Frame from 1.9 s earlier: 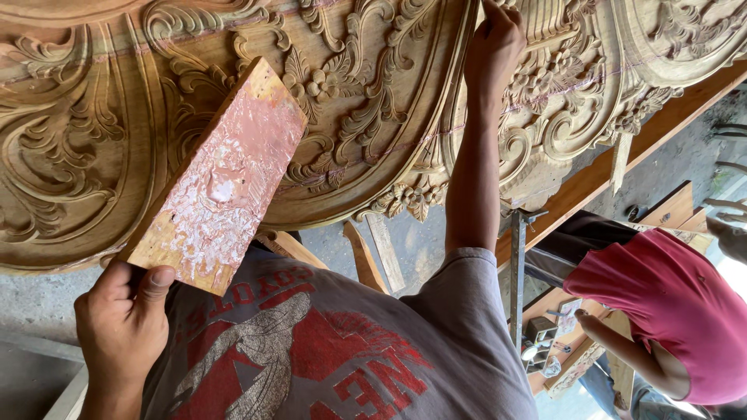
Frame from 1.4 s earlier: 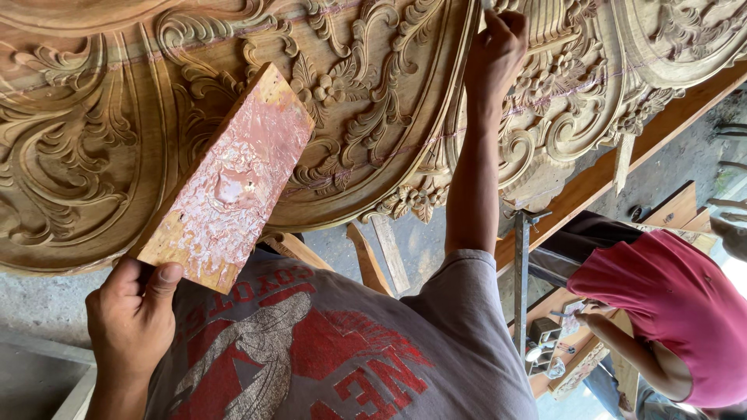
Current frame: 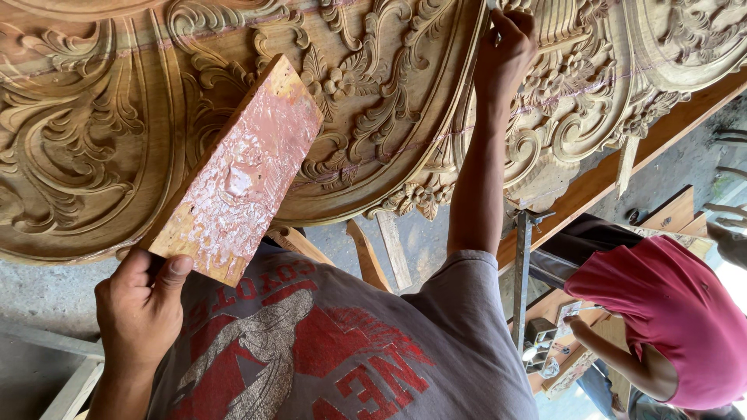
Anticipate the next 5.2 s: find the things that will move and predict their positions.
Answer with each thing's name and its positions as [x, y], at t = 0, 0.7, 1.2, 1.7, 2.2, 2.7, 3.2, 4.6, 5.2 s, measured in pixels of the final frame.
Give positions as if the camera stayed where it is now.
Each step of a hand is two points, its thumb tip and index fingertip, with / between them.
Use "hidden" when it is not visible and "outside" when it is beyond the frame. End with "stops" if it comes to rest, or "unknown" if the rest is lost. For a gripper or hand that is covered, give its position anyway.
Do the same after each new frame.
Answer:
small knife with dark handle: [491, 7] [435, 39] outside [462, 9] [473, 7] [484, 5] [495, 2] hidden outside
left hand: [187, 255]/[174, 260] [182, 257]/[171, 270] [180, 263]/[180, 270] [188, 259]/[181, 266] [180, 257]/[180, 255] [184, 261]/[184, 256] [184, 262]/[183, 257] [192, 263]/[184, 271] [194, 262]/[189, 266]
right hand: [500, 25]/[493, 11] [442, 26]/[453, 5] [415, 1]/outside [462, 21]/[451, 28] [526, 6]/outside [528, 4]/outside [513, 5]/outside [414, 6]/outside outside

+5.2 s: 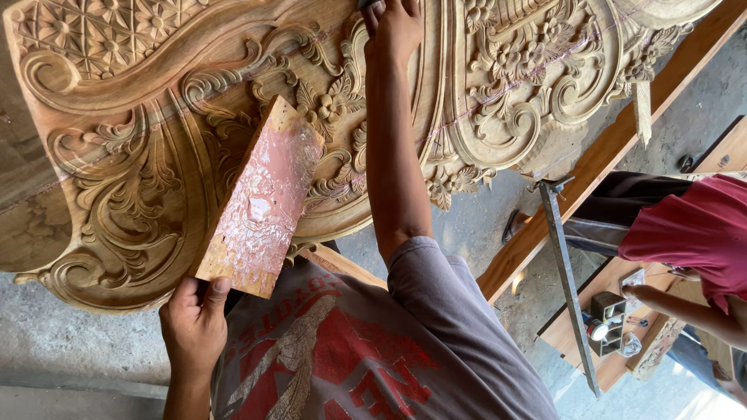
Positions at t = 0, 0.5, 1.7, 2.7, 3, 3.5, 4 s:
small knife with dark handle: [366, 3] [375, 7] [455, 1] [476, 6] [482, 7] [463, 13] [468, 15]
left hand: [224, 277]/[221, 281] [226, 276]/[221, 286] [230, 270]/[223, 281] [228, 276]/[218, 270] [231, 277]/[224, 277] [242, 279]/[237, 272] [240, 281]/[233, 279]
right hand: outside outside [464, 22]/[456, 9] [511, 28]/[501, 15] [489, 24]/[482, 7] [457, 32]/[455, 18] [469, 34]/[464, 20]

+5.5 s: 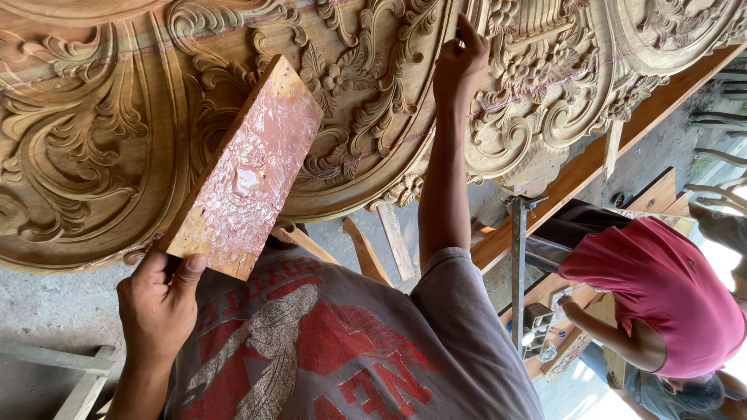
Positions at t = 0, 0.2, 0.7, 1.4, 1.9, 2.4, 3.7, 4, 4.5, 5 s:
small knife with dark handle: [461, 21] [457, 29] [446, 48] [449, 20] [443, 17] [442, 14] [454, 10] [462, 16] [447, 135] [430, 230]
left hand: [201, 254]/[192, 256] [201, 254]/[192, 254] [202, 256]/[193, 255] [203, 254]/[193, 253] [203, 256]/[194, 258] [204, 255]/[195, 260] [205, 257]/[199, 247] [203, 259]/[198, 252] [189, 250]/[201, 247] [175, 229]/[190, 226]
right hand: [457, 41]/[459, 15] [461, 47]/[465, 21] [445, 41]/[456, 17] [447, 46]/[451, 20] [445, 45]/[448, 19] [439, 35]/[441, 12] [459, 40]/[449, 23] [468, 38]/[461, 27] [442, 158]/[440, 147] [411, 243]/[414, 231]

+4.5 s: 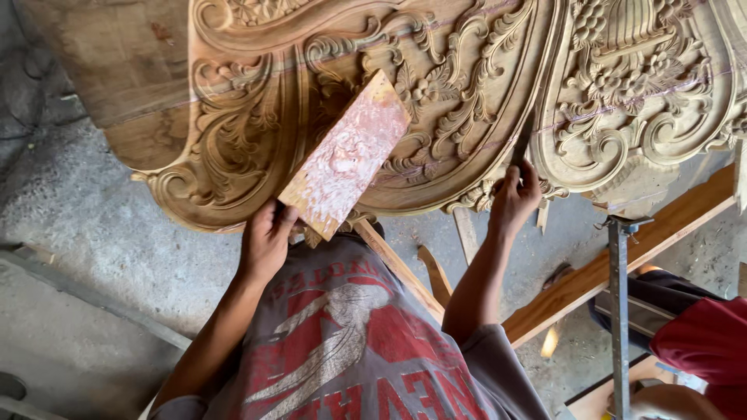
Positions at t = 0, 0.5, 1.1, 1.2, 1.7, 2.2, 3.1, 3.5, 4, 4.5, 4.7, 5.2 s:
wooden board with pink putty: [347, 155] [344, 148] [305, 168] [279, 167] [181, 228] [269, 267] [289, 265] [289, 256] [301, 228] [286, 155] [292, 164] [297, 163]
small knife with dark handle: [521, 147] [495, 228] [469, 385] [464, 368] [443, 346] [458, 401] [328, 344] [288, 317] [313, 304] [408, 230] [409, 215] [422, 201]
left hand: [291, 208]/[298, 211] [284, 190]/[294, 191] [230, 195]/[238, 196] [206, 205]/[217, 201] [121, 299]/[136, 284] [208, 320]/[220, 306] [198, 309]/[223, 284] [195, 293]/[225, 272] [214, 259]/[238, 237] [230, 204]/[238, 185] [239, 209]/[246, 188] [244, 197]/[256, 175]
right hand: [513, 168]/[513, 158] [475, 238]/[479, 228] [440, 375]/[440, 372] [438, 363]/[437, 362] [424, 352]/[423, 345] [444, 406]/[444, 394] [334, 358]/[335, 352] [295, 341]/[296, 331] [325, 324]/[328, 312] [416, 248]/[415, 239] [419, 229]/[417, 220] [430, 216]/[428, 206]

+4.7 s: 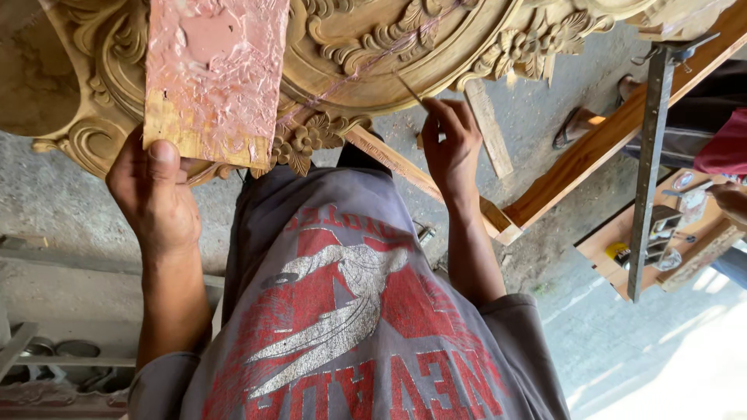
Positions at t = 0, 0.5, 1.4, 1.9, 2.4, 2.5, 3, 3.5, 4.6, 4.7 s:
wooden board with pink putty: [216, 52] [222, 46] [237, 37] [242, 37] [246, 37] [248, 37] [257, 24] outside [286, 34] [284, 33]
small knife with dark handle: [416, 96] [429, 71] [447, 70] [441, 65] [446, 68] [446, 70] [430, 71] [446, 89] [501, 14] [501, 12]
left hand: [159, 145]/[164, 111] [155, 122]/[170, 87] [167, 98]/[184, 65] [172, 97]/[190, 66] [177, 96]/[196, 63] [180, 95]/[198, 63] [180, 100]/[199, 77] [195, 117]/[198, 93] [260, 166]/[252, 148] [260, 166]/[251, 149]
right hand: [433, 114]/[429, 99] [444, 90]/[439, 75] [452, 90]/[444, 72] [455, 85]/[446, 67] [459, 89]/[447, 71] [460, 93]/[450, 75] [449, 88]/[441, 77] [460, 91]/[462, 84] [499, 43]/[497, 19] [500, 42]/[498, 17]

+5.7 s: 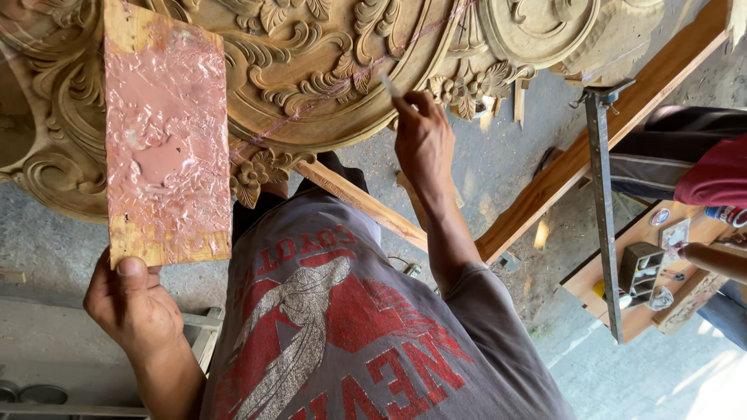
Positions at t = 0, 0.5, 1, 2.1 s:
wooden board with pink putty: [167, 135] [161, 151] [159, 157] hidden
small knife with dark handle: [393, 92] [396, 93] [379, 81] [109, 375]
left hand: [126, 261]/[136, 237] [124, 269]/[131, 249] [130, 276]/[130, 257] unknown
right hand: [403, 109]/[394, 99] [407, 98]/[391, 92] [397, 86]/[391, 78] [133, 380]/[107, 370]

